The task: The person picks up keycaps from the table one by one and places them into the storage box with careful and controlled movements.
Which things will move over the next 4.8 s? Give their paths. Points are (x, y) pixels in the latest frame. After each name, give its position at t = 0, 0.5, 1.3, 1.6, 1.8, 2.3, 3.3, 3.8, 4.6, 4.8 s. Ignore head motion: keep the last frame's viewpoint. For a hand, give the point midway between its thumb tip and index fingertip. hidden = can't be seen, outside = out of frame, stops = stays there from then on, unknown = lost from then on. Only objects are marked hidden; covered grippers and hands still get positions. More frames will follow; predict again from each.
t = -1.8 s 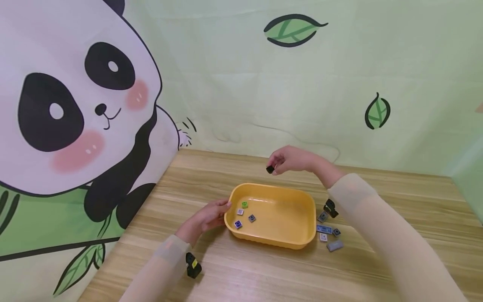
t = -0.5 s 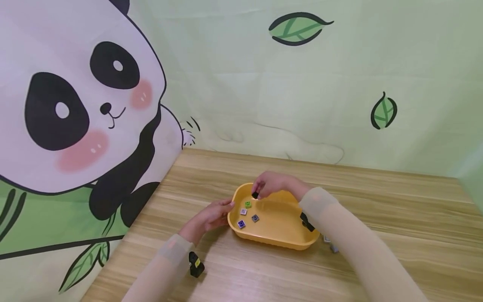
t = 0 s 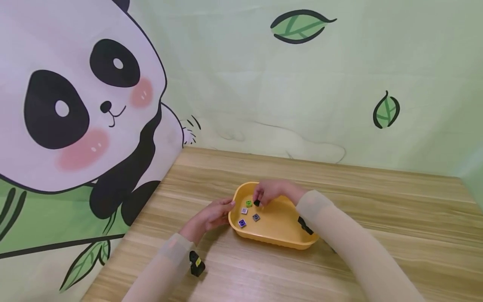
right hand: (254, 200) (255, 205) (256, 203) (258, 200) (260, 198) (265, 191) (316, 173) (335, 187) (337, 216) (337, 219)

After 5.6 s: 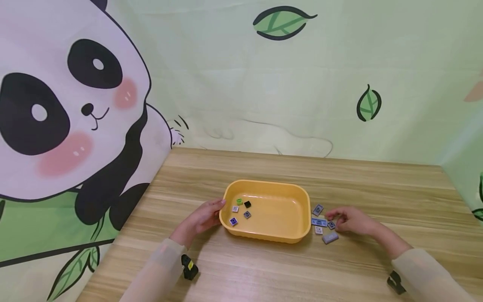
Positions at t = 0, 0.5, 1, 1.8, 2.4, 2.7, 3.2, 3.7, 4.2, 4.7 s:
small gray-blue square keycap: (331, 225) (332, 223) (335, 209) (330, 179) (307, 171) (293, 175) (277, 180) (261, 184) (251, 189) (245, 204)
right hand: (320, 218) (323, 217) (325, 206) (319, 178) (298, 171) (286, 174) (271, 179) (256, 183) (247, 187) (242, 200)

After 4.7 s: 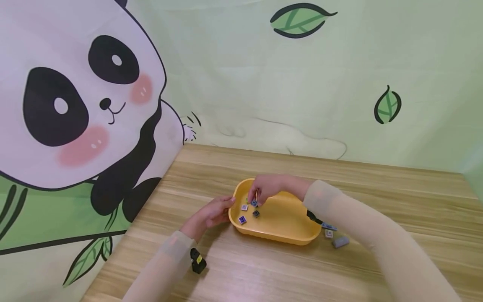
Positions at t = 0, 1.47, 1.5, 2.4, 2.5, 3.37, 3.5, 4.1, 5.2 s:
small gray-blue square keycap: (254, 203) (253, 225) stops
right hand: (251, 199) (251, 219) (251, 218) (253, 195) (254, 191) (293, 174) (303, 176) (332, 204) (332, 237)

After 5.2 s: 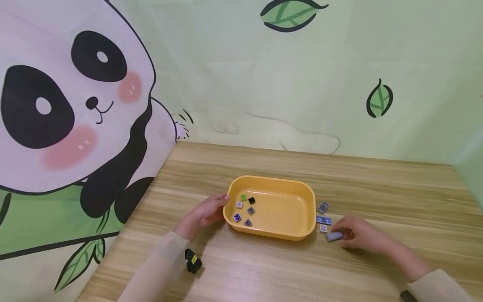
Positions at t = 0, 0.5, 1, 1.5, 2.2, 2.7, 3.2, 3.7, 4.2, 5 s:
long light gray keycap: (335, 237) (334, 236) (336, 236) (341, 230) (341, 203) (321, 186) (301, 170) (287, 165) (277, 167) (263, 191)
right hand: (326, 232) (325, 231) (326, 230) (332, 225) (330, 201) (313, 184) (296, 170) (283, 165) (274, 168) (261, 188)

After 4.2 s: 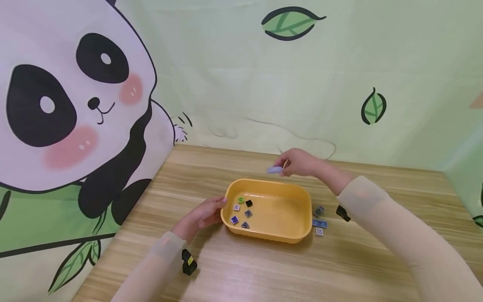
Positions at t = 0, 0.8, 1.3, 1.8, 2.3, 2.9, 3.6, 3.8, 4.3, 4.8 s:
long light gray keycap: (275, 170) (260, 193) (257, 193) (254, 193) (253, 198) (255, 200) stops
right hand: (272, 171) (259, 191) (256, 192) (255, 193) (249, 194) (256, 196) (261, 180) (264, 173) (280, 167) (310, 167)

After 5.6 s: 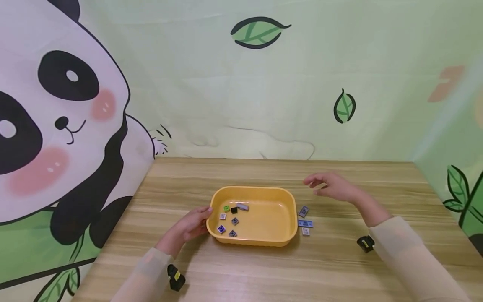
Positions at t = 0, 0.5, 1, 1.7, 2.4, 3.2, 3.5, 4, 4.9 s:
gray-blue rectangular keycap: (304, 211) (304, 211) (304, 211) (303, 212) (305, 208) (316, 190) (315, 185) (309, 179) (290, 176)
right hand: (300, 185) (298, 200) (296, 203) (296, 206) (298, 204) (308, 186) (307, 182) (302, 178) (284, 174)

